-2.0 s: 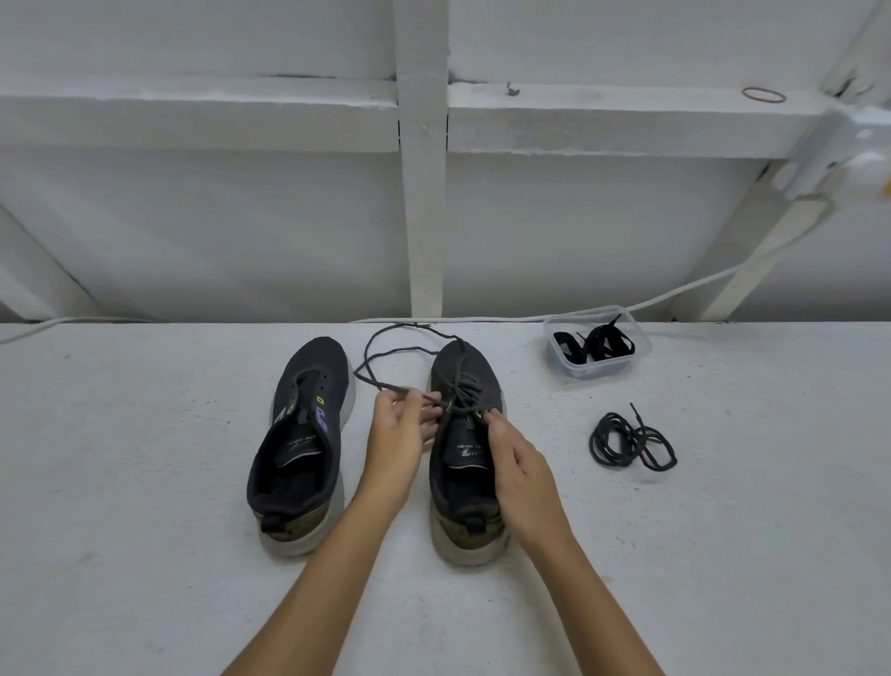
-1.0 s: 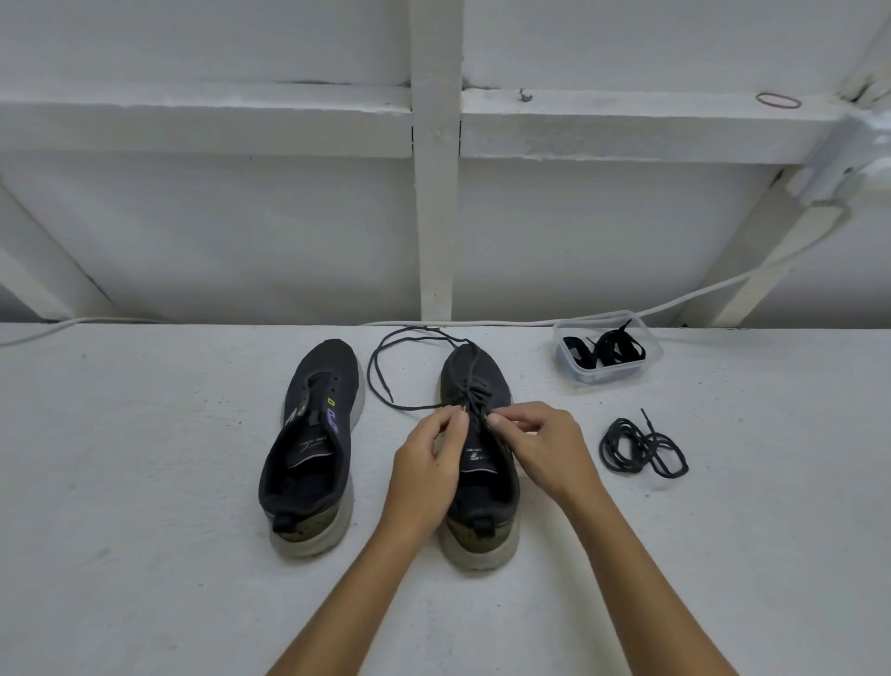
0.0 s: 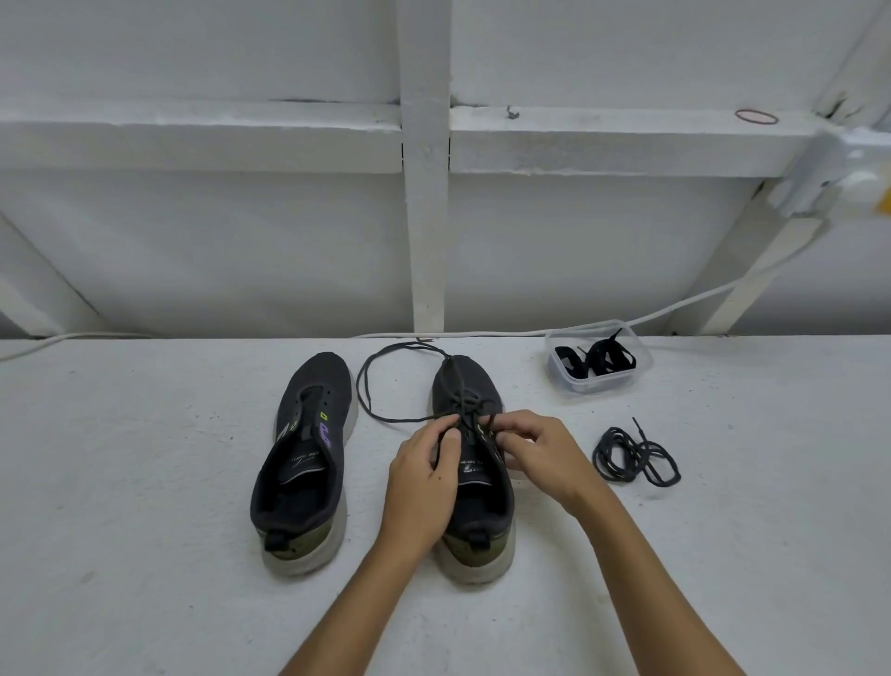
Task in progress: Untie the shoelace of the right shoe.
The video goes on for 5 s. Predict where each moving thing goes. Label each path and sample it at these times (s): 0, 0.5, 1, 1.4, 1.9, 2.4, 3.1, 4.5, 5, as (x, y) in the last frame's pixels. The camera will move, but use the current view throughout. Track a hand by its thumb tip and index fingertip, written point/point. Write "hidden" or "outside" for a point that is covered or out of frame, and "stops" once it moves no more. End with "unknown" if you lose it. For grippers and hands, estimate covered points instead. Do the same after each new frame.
dark grey shoelace: (432, 387) (441, 391) (444, 393) (449, 395) (458, 398) (465, 403) (467, 403) (470, 397) (458, 396)
left hand: (451, 430)/(460, 414) (452, 430)/(461, 413) (450, 429)/(460, 413) (448, 430)/(460, 413) (445, 428)/(460, 413) (443, 428)/(459, 414) (442, 430)/(456, 415) (448, 397)/(451, 401) (417, 392)/(427, 391)
right hand: (492, 434)/(476, 422) (484, 428)/(482, 432) (503, 411)/(495, 416) (498, 411)/(493, 421) (519, 406)/(507, 416) (515, 415)/(512, 417) (533, 402)/(518, 408) (495, 428)/(472, 431) (495, 428)/(473, 427)

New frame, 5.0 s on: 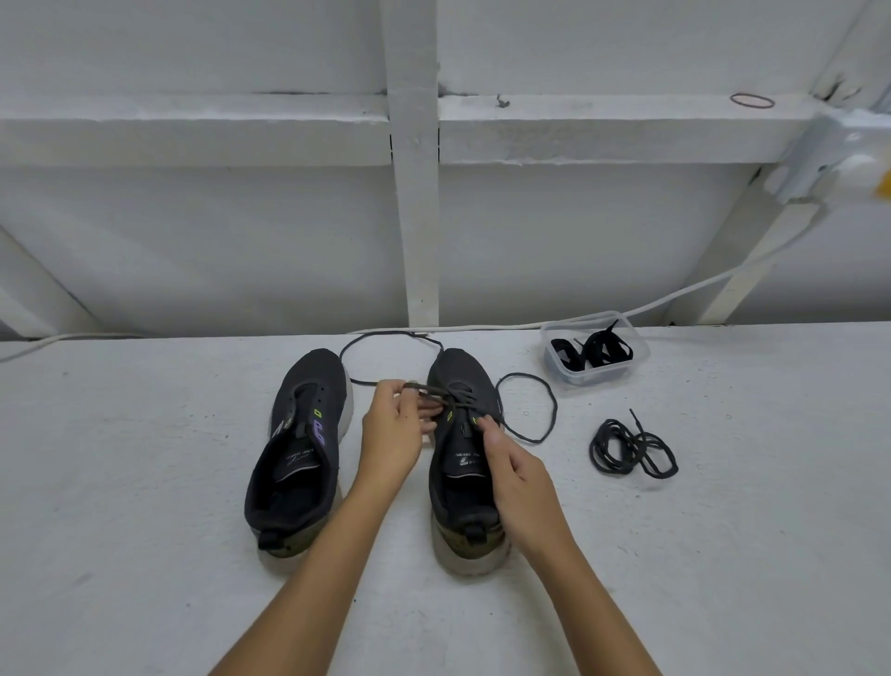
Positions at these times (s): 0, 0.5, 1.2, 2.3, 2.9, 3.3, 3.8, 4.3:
dark grey shoelace: (452, 390) (446, 388) (424, 380) (412, 382) (406, 379) (418, 379) stops
left hand: (411, 388)/(421, 386) (446, 403)/(447, 395) (407, 387)/(425, 393) (421, 390)/(430, 398) (398, 384)/(413, 392) (457, 423)/(457, 415) (445, 422)/(457, 408) (442, 421)/(451, 399)
right hand: (489, 422)/(469, 422) (489, 422)/(468, 421) (490, 424)/(474, 412) (490, 426)/(474, 413) (487, 425)/(468, 417) (475, 406)/(473, 401) (475, 402)/(478, 405) (486, 399)/(481, 403)

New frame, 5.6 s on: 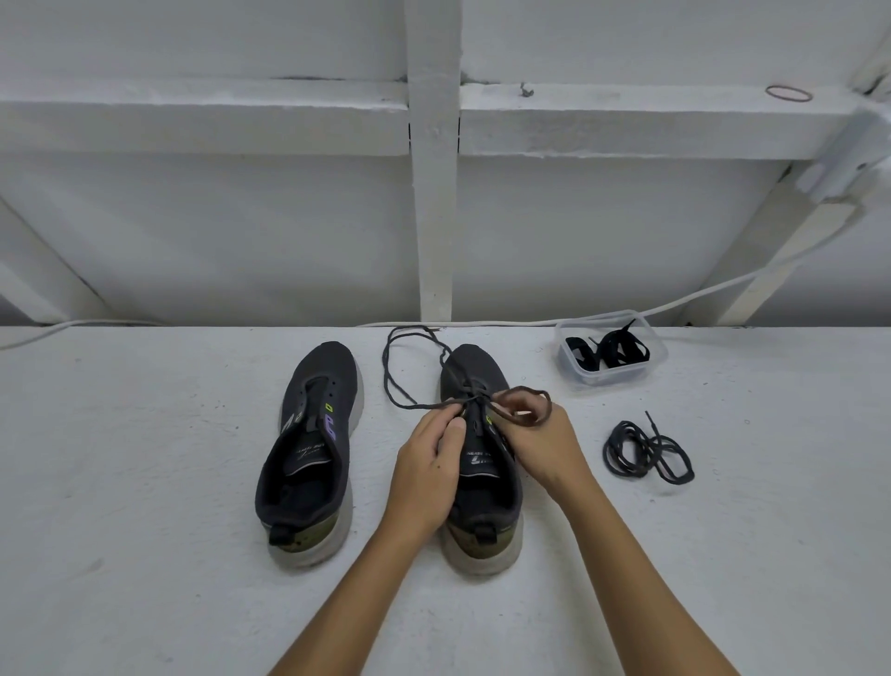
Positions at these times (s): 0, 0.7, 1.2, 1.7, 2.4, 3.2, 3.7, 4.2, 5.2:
dark grey shoelace: (462, 387) (470, 391) (481, 391) (487, 392) (499, 393) (487, 388) (486, 387) (481, 382) (475, 375)
left hand: (454, 420)/(464, 401) (453, 420)/(465, 401) (453, 420)/(464, 399) (450, 419)/(464, 400) (451, 419)/(462, 401) (462, 387)/(463, 389) (465, 389)/(466, 378) (452, 373)/(456, 375) (450, 375)/(455, 377)
right hand: (491, 404)/(493, 409) (498, 406)/(496, 414) (541, 382)/(531, 390) (510, 394)/(508, 388) (572, 376)/(568, 376) (495, 436)/(495, 410) (497, 435)/(490, 414) (496, 431)/(490, 410) (493, 430)/(477, 414)

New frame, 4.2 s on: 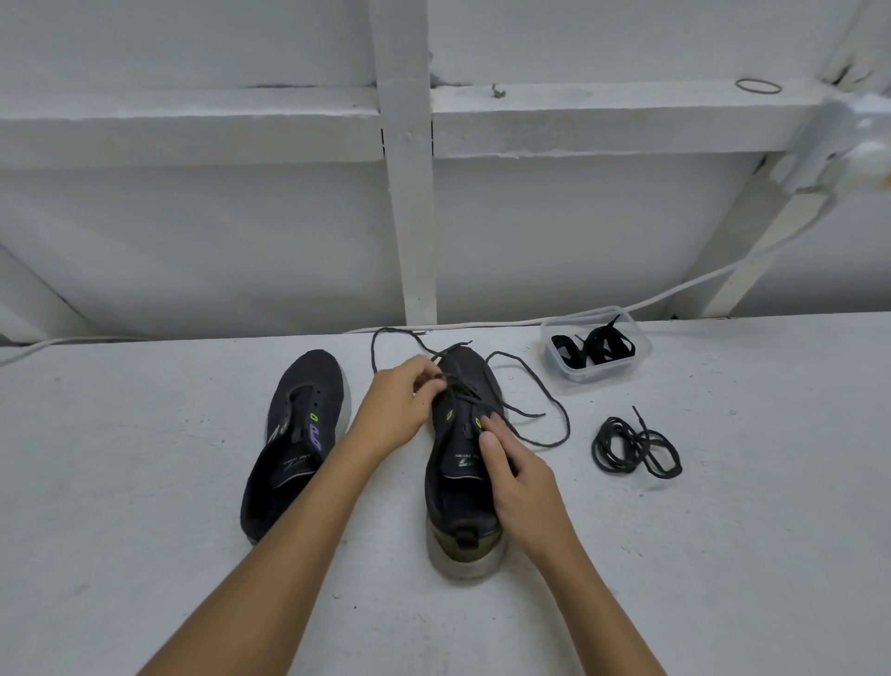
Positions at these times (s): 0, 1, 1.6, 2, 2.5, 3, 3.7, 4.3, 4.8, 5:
dark grey shoelace: (466, 385) (461, 378) (438, 365) (432, 368) (436, 372) (419, 361) (412, 365) (407, 369) (428, 360) (427, 360)
left hand: (437, 376)/(441, 379) (436, 379)/(441, 380) (397, 343)/(402, 356) (424, 361)/(426, 374) (440, 387)/(443, 380) (420, 369)/(413, 376) (439, 377)/(441, 390) (434, 402)/(435, 399) (445, 421)/(442, 395) (446, 417)/(445, 392)
right hand: (482, 434)/(476, 412) (479, 432)/(463, 417) (480, 430)/(471, 412) (480, 429)/(472, 411) (480, 427)/(472, 409) (482, 427)/(475, 411) (481, 423)/(469, 411) (489, 404)/(481, 399) (509, 358)/(504, 364) (478, 389)/(477, 398)

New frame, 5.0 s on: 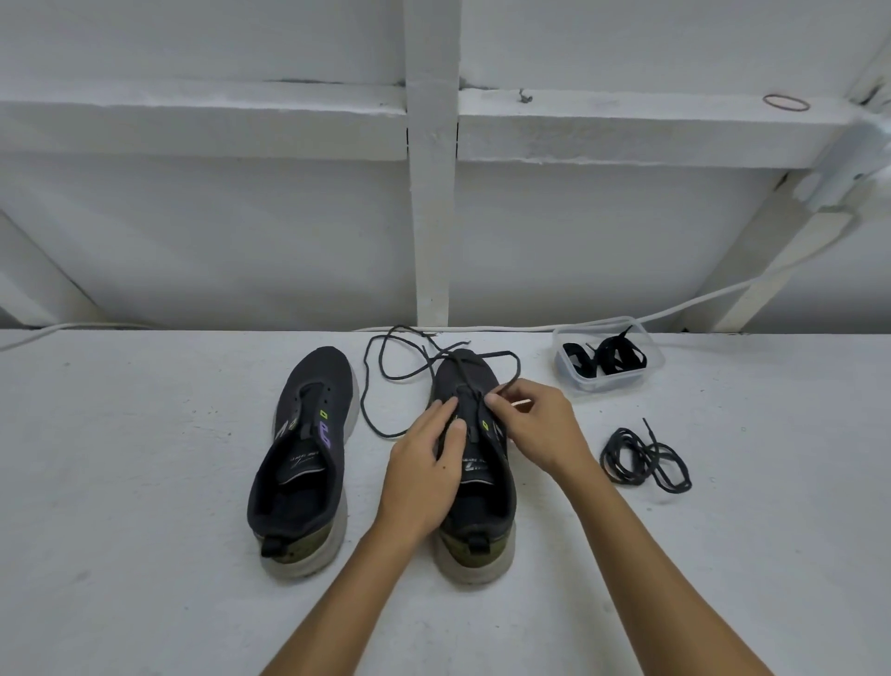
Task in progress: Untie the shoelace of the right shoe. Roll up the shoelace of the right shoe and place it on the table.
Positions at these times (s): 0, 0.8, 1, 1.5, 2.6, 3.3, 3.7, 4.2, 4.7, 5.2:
dark grey shoelace: (439, 362) (450, 361) (446, 361) (461, 354) (506, 364) (513, 364) (520, 366) (607, 390) (626, 421) (570, 262)
left hand: (457, 421)/(456, 395) (453, 422)/(460, 398) (455, 423)/(462, 397) (454, 423)/(461, 398) (449, 421)/(458, 398) (449, 421)/(460, 399) (419, 413)/(443, 407) (577, 398)/(600, 350) (627, 439)/(625, 464) (521, 327)/(536, 357)
right hand: (489, 394)/(488, 403) (511, 379)/(507, 391) (492, 397)/(492, 400) (492, 384)/(492, 404) (507, 374)/(497, 393) (520, 384)/(511, 395) (531, 400)/(514, 395) (606, 424)/(612, 463) (662, 309)/(648, 315) (620, 187)/(576, 179)

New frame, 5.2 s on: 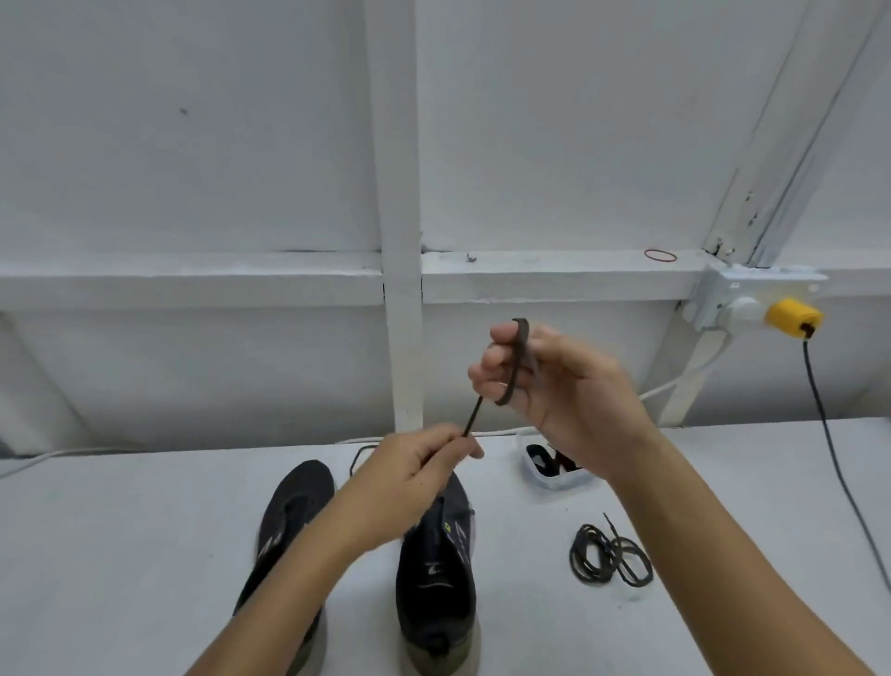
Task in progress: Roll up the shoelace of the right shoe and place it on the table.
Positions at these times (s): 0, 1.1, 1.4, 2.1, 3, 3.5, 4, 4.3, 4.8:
dark grey shoelace: (498, 390) (481, 457) (467, 473) (471, 456) (500, 431) (500, 437) (474, 510) (487, 541) (564, 621)
left hand: (471, 438)/(485, 461) (470, 484)/(454, 508) (451, 418)/(463, 439) (467, 444)/(469, 460) (482, 530)/(468, 549) (463, 475)/(486, 506) (494, 476)/(487, 474) (492, 486)/(497, 492) (546, 567)/(562, 565)
right hand: (521, 342)/(489, 343) (472, 421)/(449, 451) (470, 411)/(425, 465) (561, 357)/(425, 447) (568, 363)/(461, 415) (589, 363)/(461, 422) (526, 413)/(426, 505) (473, 517)/(448, 527) (558, 593)/(564, 609)

